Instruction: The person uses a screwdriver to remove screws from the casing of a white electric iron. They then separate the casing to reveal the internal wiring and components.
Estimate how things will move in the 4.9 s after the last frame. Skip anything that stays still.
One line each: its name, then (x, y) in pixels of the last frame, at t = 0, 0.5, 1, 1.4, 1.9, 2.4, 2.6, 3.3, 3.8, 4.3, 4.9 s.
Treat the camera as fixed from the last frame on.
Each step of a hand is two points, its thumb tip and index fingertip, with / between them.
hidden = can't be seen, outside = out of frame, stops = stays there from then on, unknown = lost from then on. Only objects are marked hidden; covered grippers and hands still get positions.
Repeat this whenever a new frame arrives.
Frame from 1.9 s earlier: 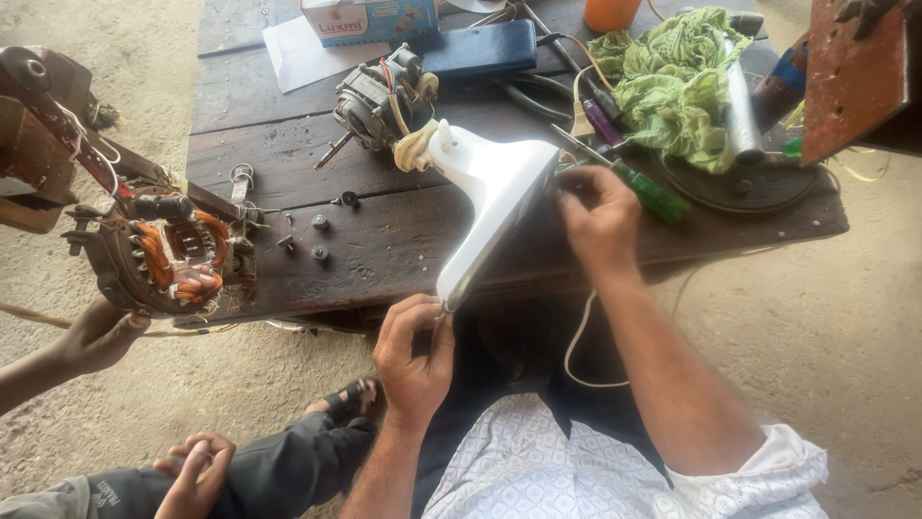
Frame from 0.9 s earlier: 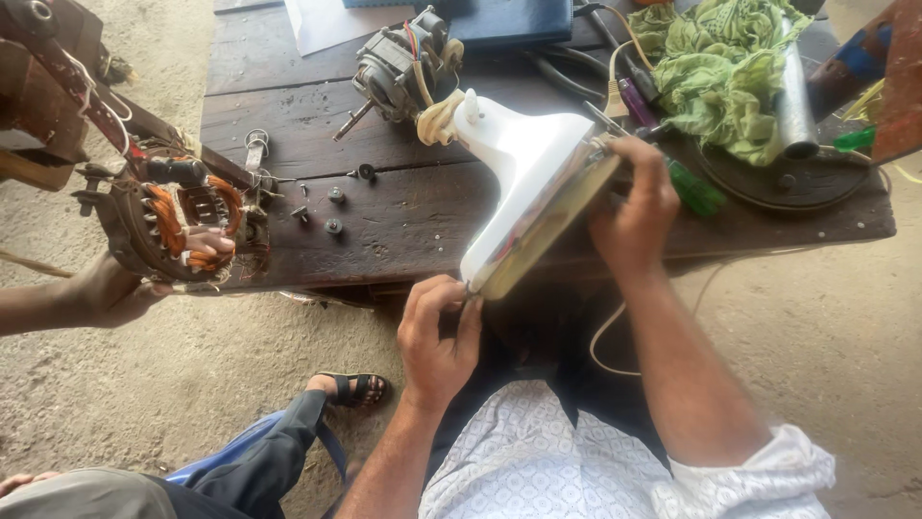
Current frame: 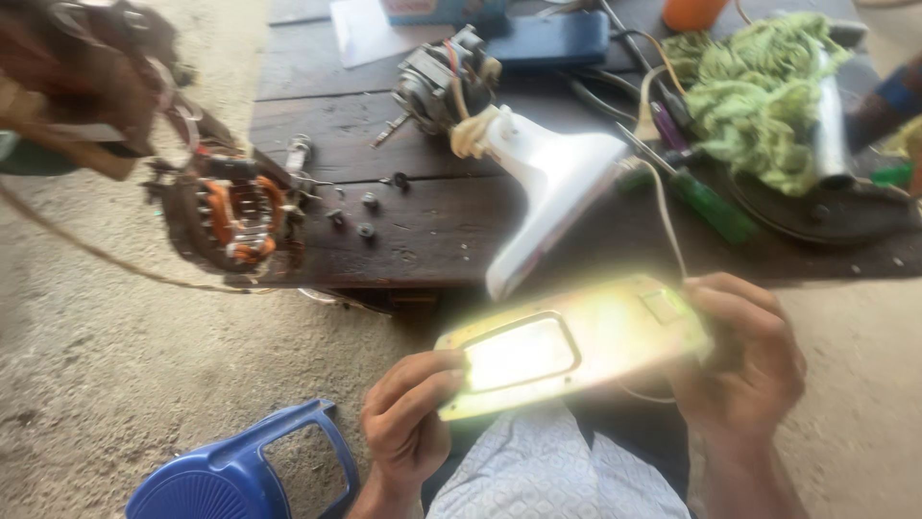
white plastic appliance casing: (555, 180) (555, 180) (555, 180) (555, 180) (555, 180) (506, 166) (457, 106) (423, 67) (440, 114) (458, 127) (464, 141)
brass-coloured metal cover plate: (569, 346) (370, 121) (340, 64) (328, 85) (356, 115) stops
white power cord: (670, 238) (670, 238) (670, 238) (670, 238) (670, 238) (674, 322) (622, 278) outside (515, 52) (625, 174) (554, 233)
left hand: (444, 386)/(458, 378) (348, 192)/(343, 180) (313, 122)/(325, 125) (307, 146)/(312, 143) (371, 196)/(321, 183) (426, 241)/(446, 212) (342, 181)/(387, 160) (282, 145)/(348, 130) (307, 189)/(358, 178) (334, 208)/(378, 188) (345, 219)/(387, 199)
right hand: (668, 344)/(705, 309) (590, 371)/(592, 341) (597, 381)/(597, 356) (597, 371)/(596, 346) (622, 335)/(623, 312) (619, 166)/(632, 125) (603, 147)/(600, 91) (575, 120)/(562, 79) (615, 190)/(608, 189) (666, 264)/(668, 257) (581, 302)/(584, 273)

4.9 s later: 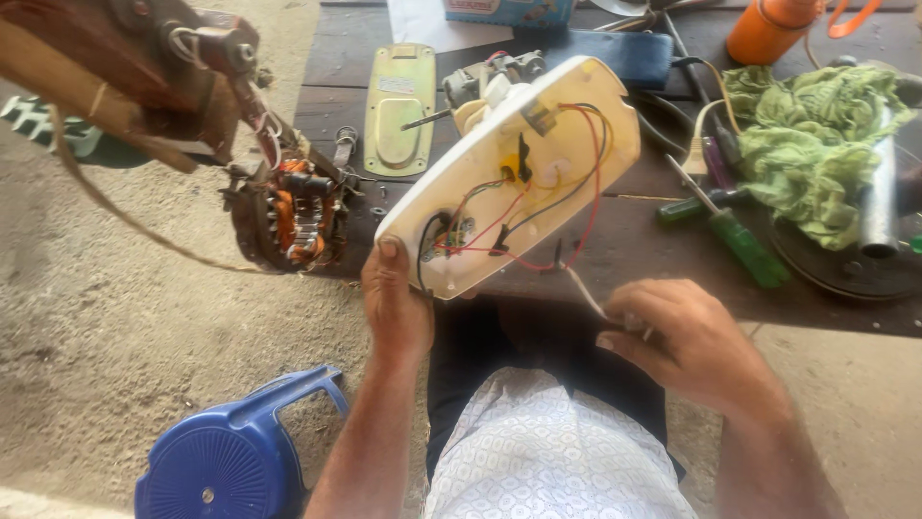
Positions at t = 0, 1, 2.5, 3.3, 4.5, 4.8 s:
white plastic appliance casing: (507, 173) (540, 199) (550, 205) stops
white power cord: (598, 307) (735, 409) (719, 347) (717, 339) hidden hidden
left hand: (384, 241)/(422, 217) (423, 268)/(451, 237) (601, 379)/(562, 324) (579, 355)/(520, 343) (661, 337)/(641, 239) (667, 325)/(636, 239)
right hand: (601, 340)/(608, 311) (577, 318)/(580, 309) (593, 312)/(594, 280) (626, 279)/(641, 259) (642, 285)/(662, 273) (644, 280)/(665, 267)

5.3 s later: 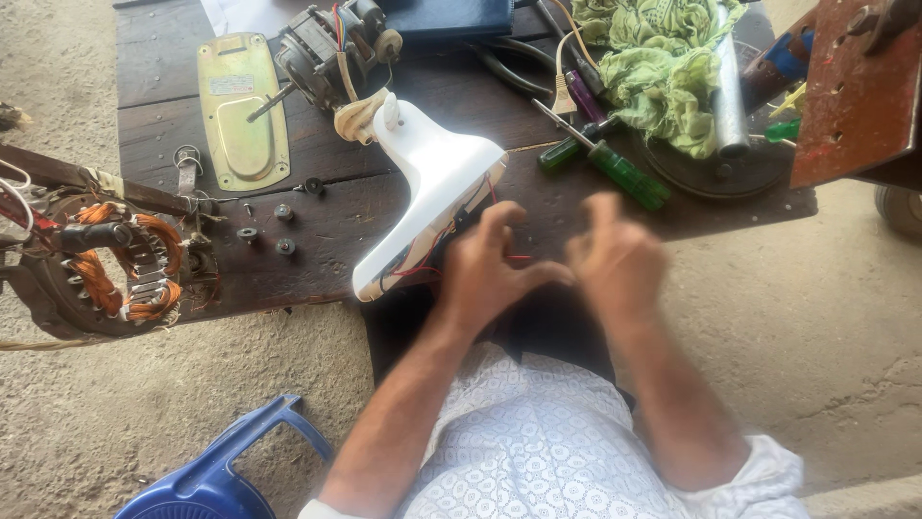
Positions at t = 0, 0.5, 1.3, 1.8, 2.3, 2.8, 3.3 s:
left hand: (567, 276)/(520, 213) (548, 256)/(538, 199) (533, 245)/(535, 235) (532, 238)/(539, 239) (540, 247)/(539, 245) stops
right hand: (593, 223)/(600, 198) (580, 240)/(573, 198) (569, 251)/(554, 199) (554, 247)/(539, 216) (555, 241)/(544, 231) stops

